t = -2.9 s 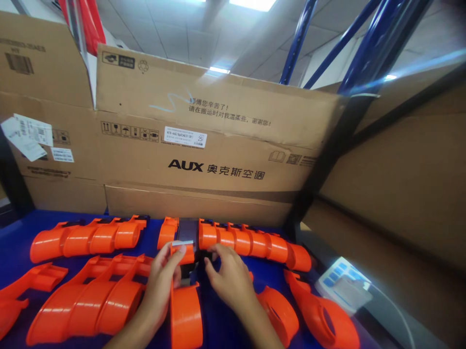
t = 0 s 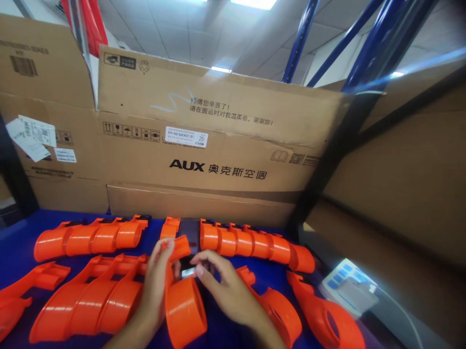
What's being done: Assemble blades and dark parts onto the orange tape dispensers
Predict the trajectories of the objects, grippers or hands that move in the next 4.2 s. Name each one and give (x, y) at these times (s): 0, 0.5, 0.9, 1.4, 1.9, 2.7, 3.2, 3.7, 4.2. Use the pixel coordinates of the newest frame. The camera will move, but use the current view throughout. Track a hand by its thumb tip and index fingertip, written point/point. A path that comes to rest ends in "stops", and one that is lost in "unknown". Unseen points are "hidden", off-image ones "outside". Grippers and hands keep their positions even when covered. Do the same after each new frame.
orange tape dispenser: (183, 298) (197, 264) (182, 251) (149, 230) (151, 237) stops
orange tape dispenser: (130, 234) (130, 234) (130, 234) (132, 233) (134, 232) (135, 212) (192, 276) (199, 294) (179, 293)
black blade cover: (145, 217) (145, 217) (145, 217) hidden hidden (142, 192) (205, 225) (208, 233) (192, 236)
left hand: (174, 242)/(176, 248) (182, 260)/(165, 225) (184, 268)/(185, 228) (143, 239)/(164, 209) (132, 239)/(152, 213) (125, 225)/(150, 200) (172, 297)/(210, 263) unknown
right hand: (198, 268)/(192, 262) (204, 274)/(199, 246) (225, 252)/(205, 239) (228, 242)/(206, 240) (231, 243)/(207, 244) (228, 243)/(204, 252) (207, 249)/(200, 257) (204, 250)/(200, 259) (199, 254)/(198, 261)

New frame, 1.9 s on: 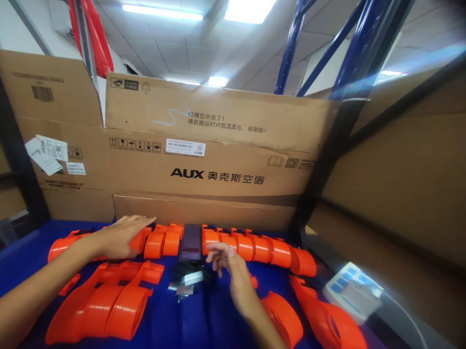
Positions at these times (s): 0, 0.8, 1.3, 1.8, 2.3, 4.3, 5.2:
orange tape dispenser: (138, 239) (139, 220) (193, 279) (200, 297) (181, 298) hidden (194, 309)
dark blue plastic flap: hidden hidden hidden hidden (193, 246) hidden (200, 261)
black blade cover: hidden (145, 200) (204, 231) (208, 238) (193, 241) hidden (195, 252)
left hand: (137, 246)/(156, 220) (131, 232)/(153, 208) (175, 300)/(209, 266) unknown
right hand: (230, 247)/(207, 249) (226, 247)/(205, 256) (207, 254)/(201, 261) (205, 255)/(201, 263) (200, 259)/(199, 266) (223, 279)/(222, 280) (203, 266)/(202, 251)

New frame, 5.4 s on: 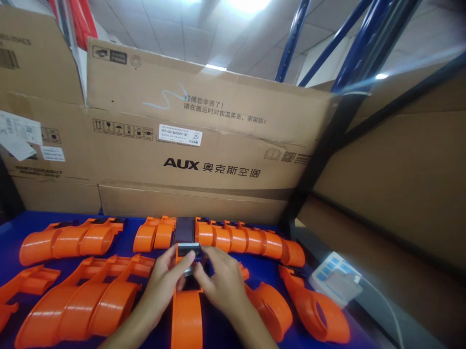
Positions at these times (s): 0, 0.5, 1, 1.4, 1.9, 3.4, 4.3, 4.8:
orange tape dispenser: (187, 304) (183, 308) (181, 301) (186, 301) (185, 303) (172, 303) (176, 307) (176, 307)
black blade cover: (189, 249) (187, 252) (181, 246) (182, 247) (182, 249) (177, 245) (187, 252) (198, 253)
left hand: (194, 251)/(193, 254) (191, 252)/(191, 259) (185, 246)/(184, 246) (190, 247)/(189, 243) (191, 249)/(191, 245) (178, 241)/(185, 248) (179, 242)/(184, 262) unknown
right hand: (199, 260)/(196, 252) (198, 264)/(194, 260) (197, 262)/(190, 243) (200, 264)/(192, 240) (201, 266)/(192, 241) (205, 264)/(198, 265) (196, 261)/(190, 244) (200, 256)/(195, 249)

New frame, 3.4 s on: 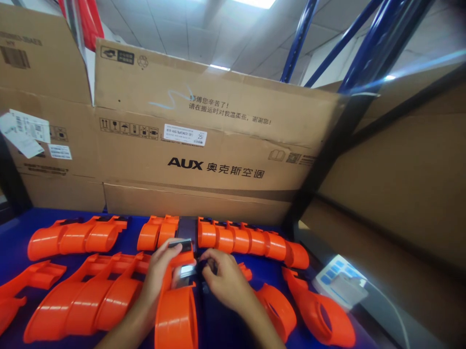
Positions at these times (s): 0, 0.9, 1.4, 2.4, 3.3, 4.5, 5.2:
orange tape dispenser: (175, 302) (181, 306) (181, 306) (180, 304) (185, 309) (167, 290) (186, 272)
black blade cover: (181, 244) (191, 251) (201, 252) hidden hidden hidden hidden
small metal blade: hidden hidden hidden (186, 243) (194, 249) (212, 240) hidden
left hand: (181, 241)/(188, 248) (182, 241)/(187, 262) unknown
right hand: (208, 264)/(201, 265) (200, 260)/(193, 244) (203, 256)/(198, 249) (191, 267)/(190, 267) (202, 251)/(197, 244) (217, 239)/(216, 240) (197, 282)/(190, 256)

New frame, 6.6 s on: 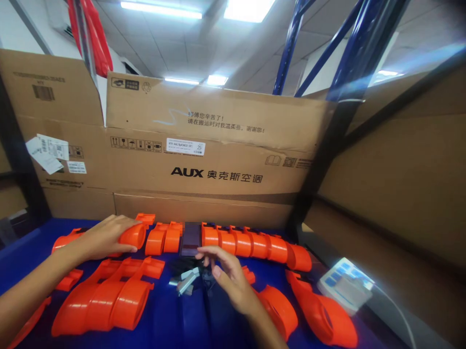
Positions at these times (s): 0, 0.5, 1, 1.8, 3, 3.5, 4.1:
orange tape dispenser: (117, 240) (117, 240) (141, 249) (204, 273) (195, 285) (193, 285) (170, 276)
dark blue plastic flap: hidden hidden hidden hidden (198, 252) (199, 253) (185, 235)
black blade cover: hidden hidden hidden (212, 231) (193, 243) (195, 243) (176, 233)
left hand: (135, 243)/(144, 220) (124, 247)/(138, 222) unknown
right hand: (213, 266)/(200, 248) (216, 260)/(205, 249) (213, 255)/(207, 250) (211, 246)/(204, 243) (205, 263)/(206, 267) (207, 262)/(207, 270) (203, 278)/(199, 280)

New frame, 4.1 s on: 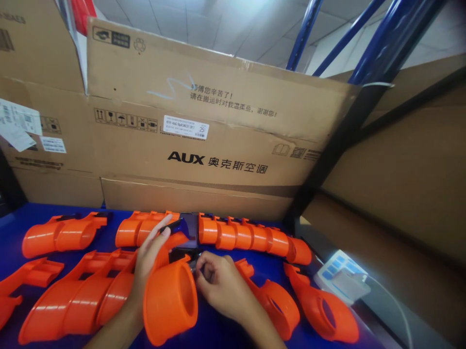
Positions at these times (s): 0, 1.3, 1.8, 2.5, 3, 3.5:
orange tape dispenser: (170, 290) (187, 305) (188, 297) (187, 299) (190, 306) (183, 302)
dark blue plastic flap: (183, 227) (203, 258) (196, 247) (196, 251) (203, 255) (219, 247)
black blade cover: (173, 226) (192, 248) (187, 242) (187, 244) (191, 249) (186, 245)
left hand: (168, 226)/(169, 215) (201, 248)/(200, 247) (194, 240)/(193, 240) (197, 242)/(196, 244) (201, 247)/(200, 248) (195, 242)/(193, 244)
right hand: (201, 272)/(197, 275) (205, 261)/(200, 253) (204, 258)/(199, 234) (204, 263)/(197, 238) (204, 261)/(198, 248) (215, 243)/(212, 250)

